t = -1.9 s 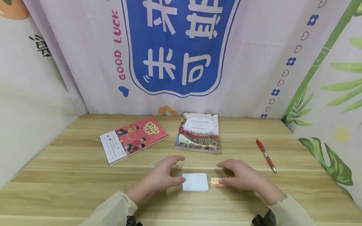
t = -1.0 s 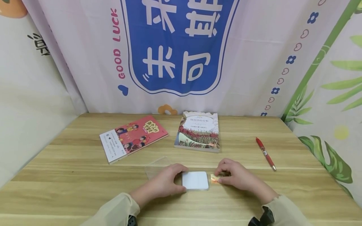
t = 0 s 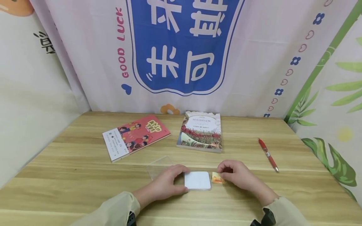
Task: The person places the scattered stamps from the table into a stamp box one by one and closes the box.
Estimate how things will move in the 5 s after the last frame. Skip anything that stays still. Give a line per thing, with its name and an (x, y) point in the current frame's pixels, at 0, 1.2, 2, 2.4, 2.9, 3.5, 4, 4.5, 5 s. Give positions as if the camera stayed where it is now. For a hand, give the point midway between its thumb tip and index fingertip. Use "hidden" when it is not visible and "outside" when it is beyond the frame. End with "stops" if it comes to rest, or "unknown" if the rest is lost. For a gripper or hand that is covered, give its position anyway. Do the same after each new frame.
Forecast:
orange-yellow stamp: (218, 178) (198, 178) (192, 180) stops
right hand: (214, 174) (196, 174) (190, 174) (190, 172) (209, 166) (228, 172) (228, 175) (230, 176) (231, 174)

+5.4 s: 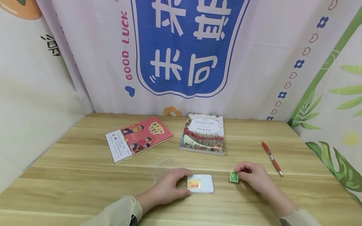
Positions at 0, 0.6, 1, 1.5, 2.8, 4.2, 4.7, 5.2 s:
green stamp: (234, 177) (219, 177) (214, 179) (210, 181) stops
left hand: (188, 183) (188, 183) (188, 183) (189, 183) (187, 180) (153, 170) stops
right hand: (230, 173) (215, 173) (210, 175) (205, 177) (204, 173) (164, 167) stops

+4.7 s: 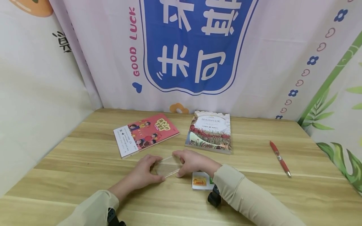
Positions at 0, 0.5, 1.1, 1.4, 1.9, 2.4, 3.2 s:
clear plastic box lid: (167, 167) (169, 168) (180, 172) (187, 173) (199, 177) (204, 179) (205, 179)
left hand: (159, 168) (159, 168) (168, 169) (173, 170) (184, 173) (190, 175) (193, 177)
right hand: (169, 164) (171, 165) (183, 167) (191, 170) (201, 174) (207, 177) (207, 180)

